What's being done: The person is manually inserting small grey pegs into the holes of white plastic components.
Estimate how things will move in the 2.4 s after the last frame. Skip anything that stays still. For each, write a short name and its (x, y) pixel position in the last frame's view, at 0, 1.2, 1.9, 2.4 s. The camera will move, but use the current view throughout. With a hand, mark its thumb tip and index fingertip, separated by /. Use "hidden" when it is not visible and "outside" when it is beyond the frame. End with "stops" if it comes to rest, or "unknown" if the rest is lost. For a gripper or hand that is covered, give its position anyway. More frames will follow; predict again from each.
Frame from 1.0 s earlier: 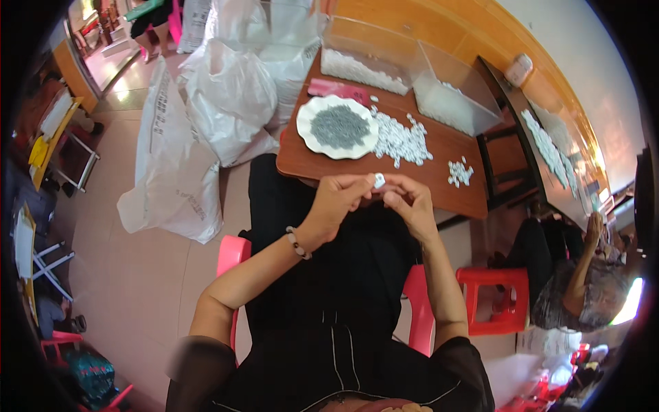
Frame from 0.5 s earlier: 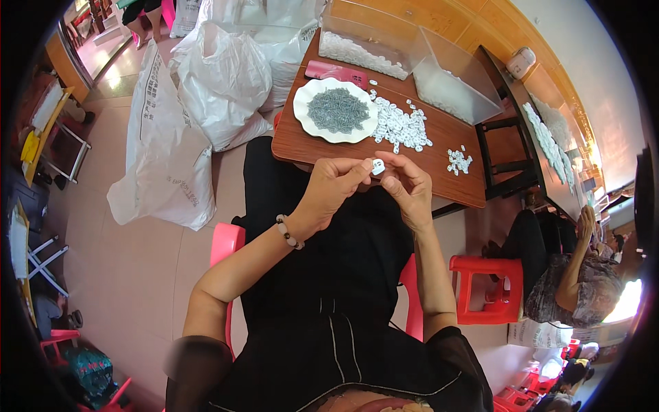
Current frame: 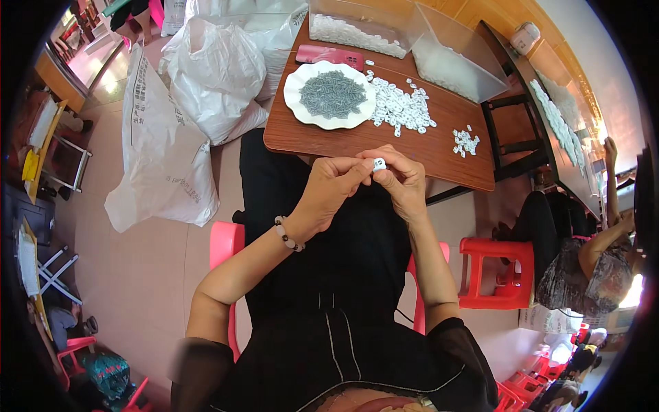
small white plastic component: (379, 164) (432, 68) hidden hidden
left hand: (370, 163)/(369, 183) (350, 164)/(358, 171) (352, 176)/(357, 190) (351, 178)/(355, 191)
right hand: (375, 174)/(366, 152) (437, 68)/(432, 68) (385, 194)/(378, 191) (389, 177)/(392, 159)

